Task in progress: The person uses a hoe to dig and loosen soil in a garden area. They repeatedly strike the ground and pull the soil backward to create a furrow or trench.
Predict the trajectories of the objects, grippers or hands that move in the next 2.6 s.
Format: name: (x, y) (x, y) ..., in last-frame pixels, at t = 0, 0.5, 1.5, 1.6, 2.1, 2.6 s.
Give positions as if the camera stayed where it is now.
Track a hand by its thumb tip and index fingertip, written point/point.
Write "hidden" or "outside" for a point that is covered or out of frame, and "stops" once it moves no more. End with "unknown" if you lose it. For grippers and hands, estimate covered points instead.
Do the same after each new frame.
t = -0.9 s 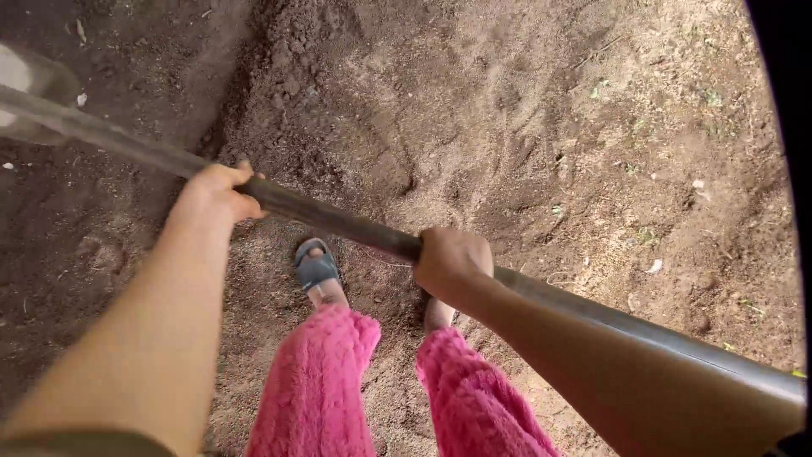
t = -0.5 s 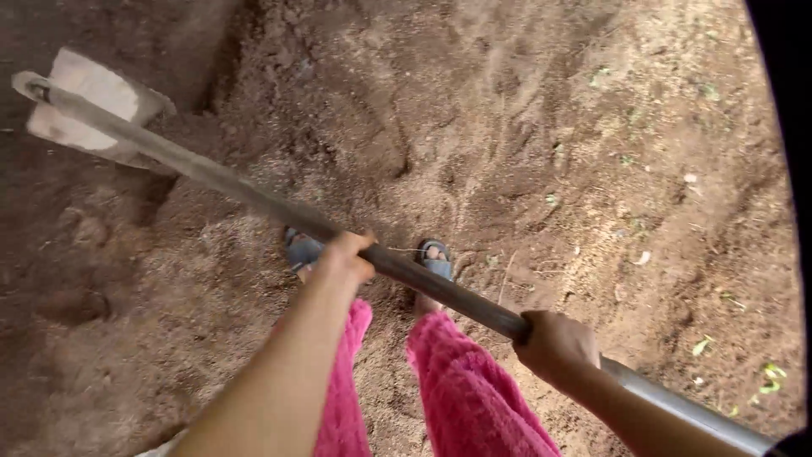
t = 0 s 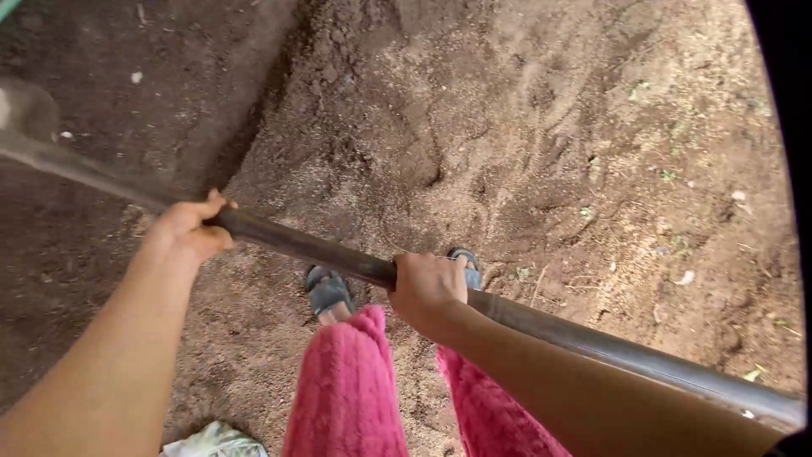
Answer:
long-handled metal hoe: (311, 248) (387, 354) (255, 365) (218, 336) (374, 430) (249, 327)
left hand: (230, 198)/(234, 200) (331, 308)/(327, 301) (188, 308)/(193, 306) (139, 274)/(151, 273) (325, 380)/(332, 360) (189, 265)/(185, 267)
right hand: (401, 299)/(404, 294) (486, 410)/(487, 413) (345, 427)/(349, 429) (303, 405)/(313, 390) outside (325, 385)/(331, 389)

